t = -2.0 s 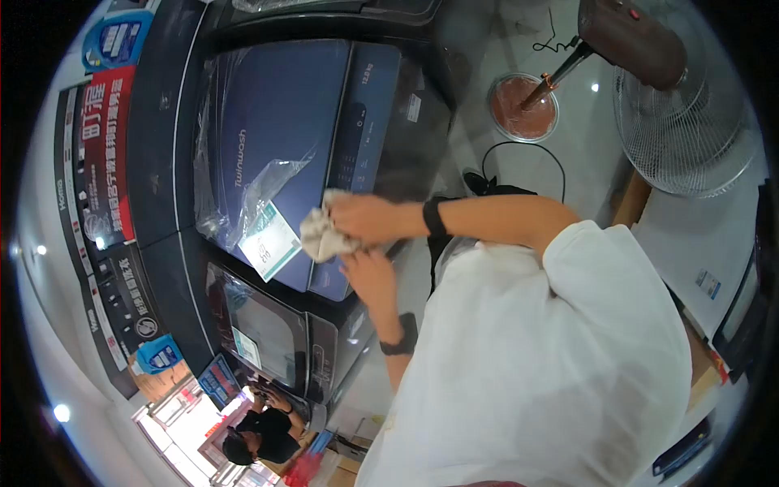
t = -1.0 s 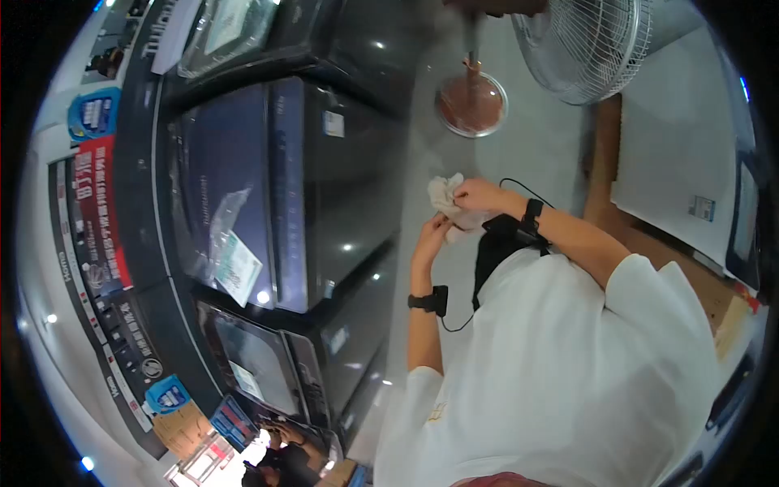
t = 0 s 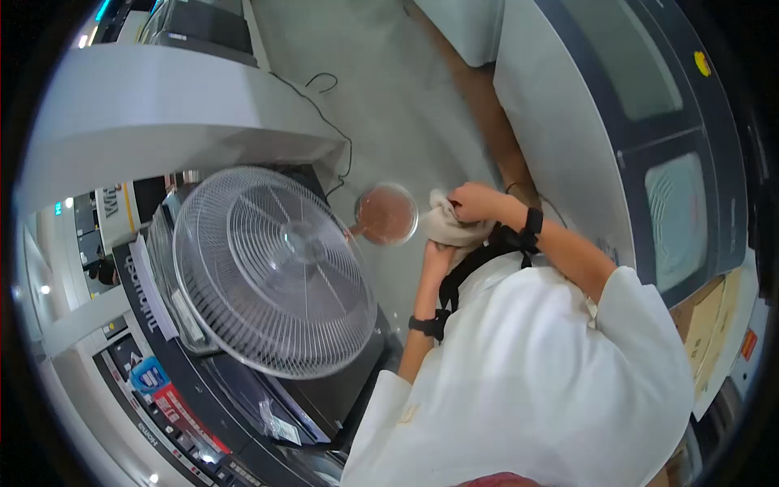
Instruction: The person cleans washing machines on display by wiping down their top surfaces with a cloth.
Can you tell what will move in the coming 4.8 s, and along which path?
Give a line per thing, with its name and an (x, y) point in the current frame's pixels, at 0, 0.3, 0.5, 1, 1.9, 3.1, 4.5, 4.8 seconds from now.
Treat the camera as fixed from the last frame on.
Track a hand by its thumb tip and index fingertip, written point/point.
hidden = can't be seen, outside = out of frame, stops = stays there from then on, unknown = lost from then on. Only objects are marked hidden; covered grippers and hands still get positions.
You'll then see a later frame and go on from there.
beige cleaning cloth: (450, 223) (412, 127) (382, 30) outside outside outside outside outside
left hand: (458, 241)/(444, 222) (417, 141)/(404, 130) (383, 51)/(373, 43) outside outside outside outside outside
right hand: (454, 210)/(452, 207) (423, 106)/(419, 104) (405, 8)/(402, 8) outside outside outside outside outside

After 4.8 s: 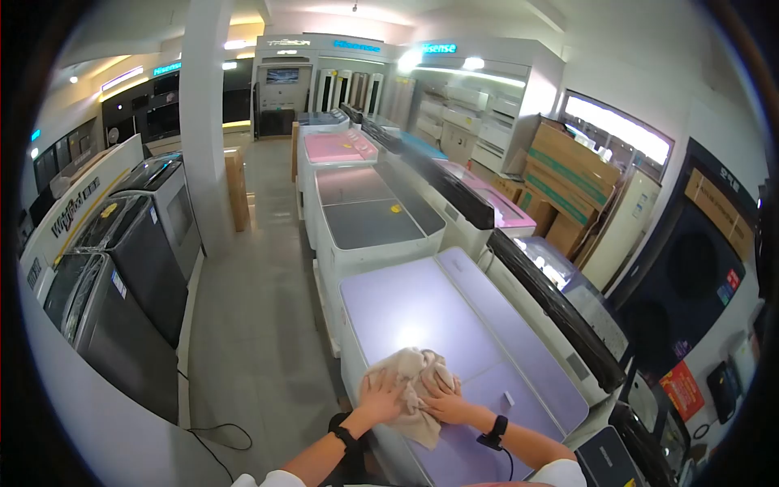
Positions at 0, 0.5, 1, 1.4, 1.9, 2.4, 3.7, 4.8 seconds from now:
beige cleaning cloth: (411, 390) (400, 365) (389, 346) (378, 324) (373, 325) (371, 317) (393, 408) (423, 460)
left hand: (405, 402)/(404, 378) (399, 377)/(398, 355) (384, 365)/(379, 342) (367, 339)/(355, 321) (361, 332)/(350, 316) (355, 318)/(343, 304) (384, 439)/(383, 434) (397, 460)/(394, 456)
right hand: (429, 407)/(420, 396) (420, 387)/(412, 375) (397, 358)/(388, 343) (388, 333)/(380, 321) (376, 339)/(373, 328) (367, 329)/(360, 318) (397, 426)/(393, 408) (437, 449)/(444, 441)

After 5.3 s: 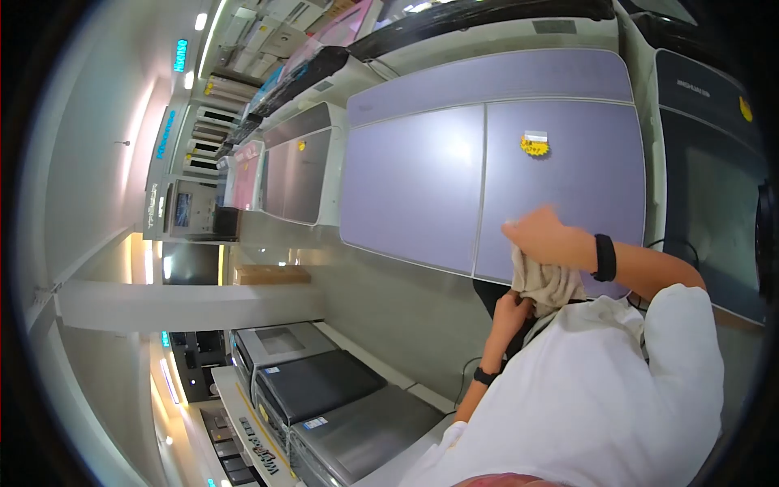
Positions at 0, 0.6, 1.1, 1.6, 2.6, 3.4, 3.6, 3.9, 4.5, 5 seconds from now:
beige cleaning cloth: (544, 280) (446, 265) (440, 264) (431, 324) (320, 304) (289, 208) (284, 205) (281, 196) (277, 183) (271, 195)
left hand: (527, 300)/(526, 298) (457, 268)/(443, 253) (474, 286)/(467, 270) (438, 328)/(434, 315) (329, 298)/(329, 292) (280, 200)/(281, 197) (283, 187)/(282, 181) (283, 191)/(284, 177) (272, 174)/(266, 163) (267, 190)/(264, 178)
right hand: (525, 242)/(519, 236) (509, 289)/(506, 280) (489, 302)/(489, 293) (439, 333)/(437, 326) (303, 297)/(304, 293) (296, 195)/(301, 193) (295, 191)/(299, 189) (289, 180)/(293, 177) (277, 158)/(281, 157) (266, 179)/(270, 177)

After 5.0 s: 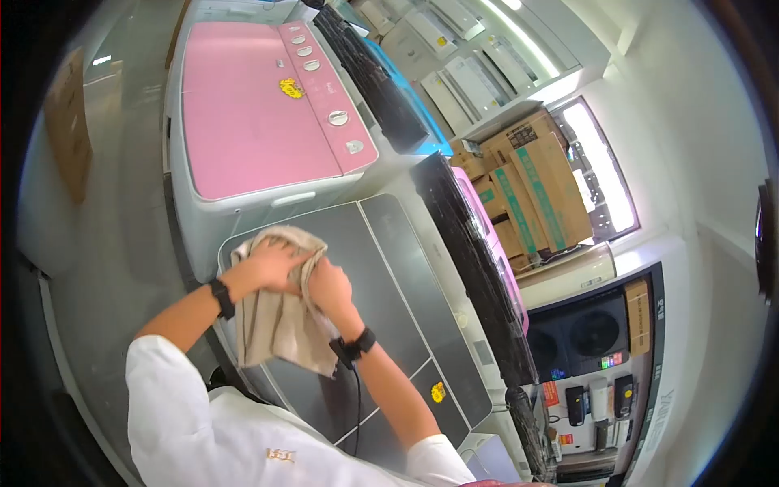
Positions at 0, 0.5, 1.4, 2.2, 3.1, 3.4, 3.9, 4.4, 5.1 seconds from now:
beige cleaning cloth: (282, 304) (284, 325) (302, 355) (277, 294) (281, 290) (267, 300) (257, 296) (258, 284) (268, 354)
left hand: (300, 300)/(311, 253) (292, 324)/(300, 273) (303, 361)/(315, 342) (282, 287)/(290, 261) (279, 286)/(284, 256) (269, 304)/(264, 275) (245, 288)/(237, 260) (235, 257)/(229, 234) (269, 379)/(281, 357)
right hand: (316, 271)/(319, 272) (326, 289)/(331, 287) (365, 353)/(374, 333) (299, 274)/(313, 245) (300, 255)/(305, 235) (279, 289)/(278, 277) (256, 288)/(252, 267) (252, 274)/(252, 252) (295, 407)/(298, 396)

